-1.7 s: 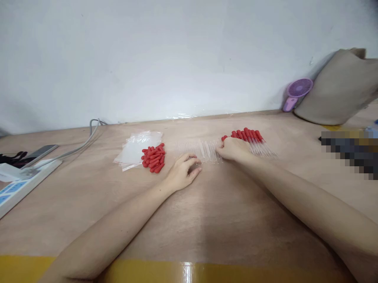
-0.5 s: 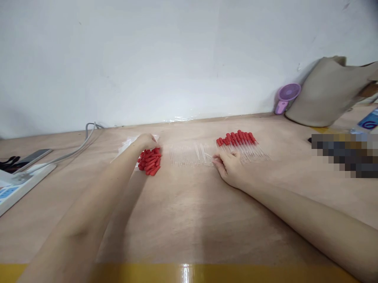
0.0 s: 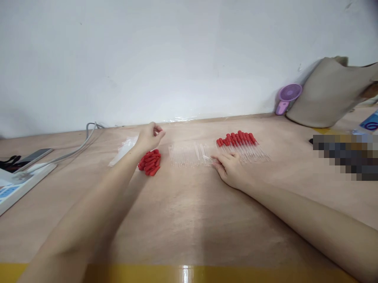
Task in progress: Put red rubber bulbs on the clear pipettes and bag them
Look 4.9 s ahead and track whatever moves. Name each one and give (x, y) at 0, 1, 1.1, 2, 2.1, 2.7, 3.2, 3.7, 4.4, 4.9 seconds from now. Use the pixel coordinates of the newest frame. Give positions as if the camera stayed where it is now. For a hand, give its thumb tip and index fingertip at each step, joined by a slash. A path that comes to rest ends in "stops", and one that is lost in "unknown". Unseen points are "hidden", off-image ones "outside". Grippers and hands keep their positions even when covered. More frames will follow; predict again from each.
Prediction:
clear pipette: (213, 159) (206, 167) (206, 167) (208, 169) (208, 167) (208, 170) (208, 171) (228, 148) hidden hidden
red rubber bulb: (157, 131) (192, 166) (192, 166) (194, 172) (193, 171) (193, 171) (193, 173) (220, 138) (221, 141) hidden
left hand: (166, 132)/(163, 131) (197, 170)/(195, 165) (198, 170)/(197, 167) (200, 176)/(200, 173) (199, 175)/(199, 171) (199, 175)/(200, 170) (199, 175)/(201, 171) (193, 169)/(195, 155) (194, 170)/(196, 159) (185, 159)/(186, 158)
right hand: (214, 163)/(211, 160) (210, 171)/(206, 170) (209, 171)/(206, 172) (211, 171)/(205, 169) (212, 169)/(207, 166) (212, 169)/(210, 172) (208, 170)/(212, 178) (228, 146)/(234, 154) (218, 149)/(224, 154) (219, 148)/(221, 149)

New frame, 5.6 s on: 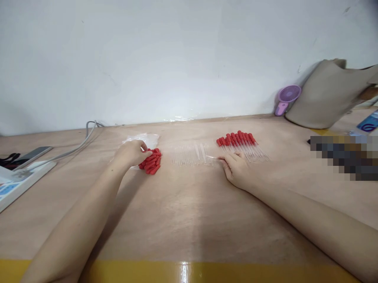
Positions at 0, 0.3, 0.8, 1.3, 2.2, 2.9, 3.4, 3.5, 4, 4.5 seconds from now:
clear pipette: (216, 159) (214, 157) (207, 163) (206, 167) (209, 167) (208, 169) (208, 169) (208, 171) (209, 169) (210, 175)
red rubber bulb: (146, 151) (172, 146) (192, 164) (191, 165) (193, 168) (193, 171) (192, 172) (192, 172) (194, 172) (195, 175)
left hand: (152, 152)/(145, 152) (172, 149)/(174, 148) (196, 167)/(196, 164) (197, 166)/(197, 166) (201, 171)/(200, 168) (201, 174)/(200, 173) (201, 175)/(199, 172) (201, 175)/(200, 173) (200, 176)/(200, 171) (201, 178)/(202, 175)
right hand: (222, 161)/(217, 161) (222, 161)/(214, 158) (215, 166)/(209, 164) (211, 171)/(208, 173) (213, 168)/(210, 170) (214, 168)/(211, 171) (212, 169)/(208, 172) (210, 170)/(211, 177) (213, 170)/(211, 172) (210, 174)/(210, 178)

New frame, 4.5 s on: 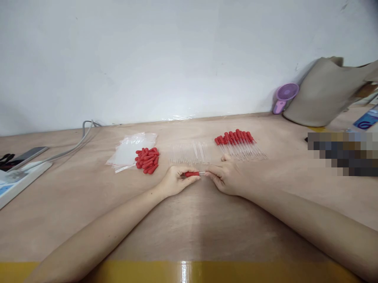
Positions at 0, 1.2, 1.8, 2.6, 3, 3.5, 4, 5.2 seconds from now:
clear pipette: (208, 174) (232, 145) hidden hidden hidden hidden hidden hidden
red rubber bulb: (193, 175) (225, 135) hidden hidden hidden hidden hidden hidden
clear pipette: hidden hidden hidden (213, 150) (212, 157) (207, 160) (205, 161) (207, 167)
red rubber bulb: hidden hidden hidden hidden (141, 150) (139, 147) (191, 163) (193, 169)
left hand: (199, 177)/(200, 174) (195, 170)/(192, 157) (195, 170)/(193, 157) (167, 145)/(165, 145) (149, 152)/(141, 153) (144, 148)/(138, 152) (195, 165)/(197, 163) (198, 171)/(200, 171)
right hand: (207, 173)/(208, 177) (227, 140)/(230, 146) (212, 151)/(219, 154) (215, 148)/(219, 155) (211, 158)/(215, 160) (209, 162)/(213, 164) (211, 164)/(207, 162) (212, 165)/(207, 167)

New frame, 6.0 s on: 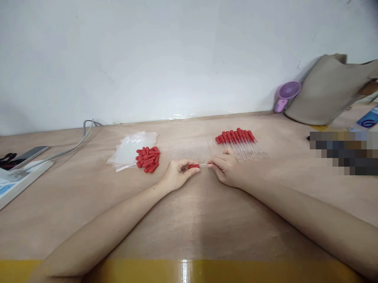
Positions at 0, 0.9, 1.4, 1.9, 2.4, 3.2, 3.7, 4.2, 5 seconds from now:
clear pipette: (207, 165) (208, 166) (208, 167) (225, 148) (222, 148) hidden hidden hidden hidden
red rubber bulb: (194, 166) (193, 167) (193, 168) (215, 138) (218, 137) (218, 138) hidden hidden hidden
clear pipette: hidden hidden hidden hidden hidden hidden (211, 148) (212, 151) (210, 158)
left hand: (200, 170)/(199, 167) (198, 170)/(199, 167) (198, 170)/(198, 166) (195, 167)/(195, 157) (196, 167)/(195, 158) (195, 167)/(195, 158) (195, 167)/(195, 158) (191, 160)/(190, 152) (146, 147)/(142, 151)
right hand: (210, 164)/(210, 167) (209, 165)/(213, 172) (209, 165)/(213, 176) (223, 149)/(225, 155) (221, 142)/(225, 148) (219, 143)/(225, 149) (212, 146)/(217, 151) (215, 153)/(216, 155) (215, 163)/(210, 161)

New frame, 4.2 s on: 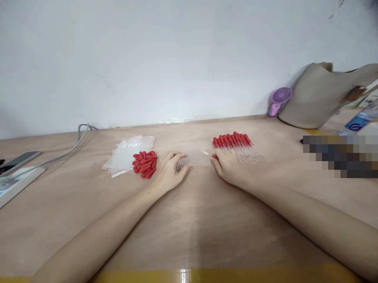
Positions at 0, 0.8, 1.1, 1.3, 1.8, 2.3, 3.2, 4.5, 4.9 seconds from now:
clear pipette: (209, 155) (207, 163) (208, 160) (209, 160) (204, 165) (205, 170) (206, 172) (222, 151) hidden
red rubber bulb: hidden (137, 153) (152, 151) (166, 150) (189, 166) (191, 171) (191, 174) (216, 142) hidden
left hand: (188, 164)/(187, 157) (143, 152)/(139, 156) unknown
right hand: (213, 157)/(213, 159) (213, 167)/(208, 165) (213, 165)/(208, 161) (214, 163)/(208, 160) (209, 169)/(205, 166) (208, 171)/(200, 170) (208, 172)/(206, 173) (220, 146)/(227, 153) (208, 152)/(213, 157)

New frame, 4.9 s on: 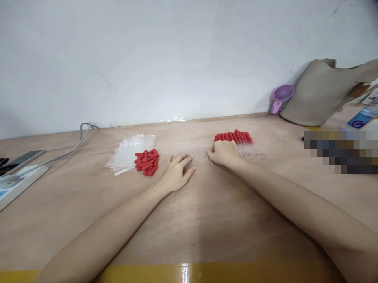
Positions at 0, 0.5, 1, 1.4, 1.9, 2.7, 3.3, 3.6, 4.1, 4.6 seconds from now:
clear pipette: hidden (207, 151) (212, 160) (212, 159) (212, 162) (207, 163) (208, 169) (210, 170) (208, 169) (209, 172)
red rubber bulb: hidden hidden hidden (140, 152) (157, 155) (192, 161) (193, 168) (194, 172) (192, 170) (193, 174)
left hand: (194, 168)/(194, 159) (194, 168)/(194, 159) (158, 141)/(152, 142) (151, 149)/(143, 152) unknown
right hand: (209, 150)/(214, 155) (206, 149)/(209, 153) (220, 166)/(214, 164) (218, 165)/(211, 160) (217, 166)/(213, 165) (213, 167)/(210, 166) (211, 171)/(206, 173) (213, 170)/(208, 171) (214, 169)/(212, 171) (209, 172)/(208, 176)

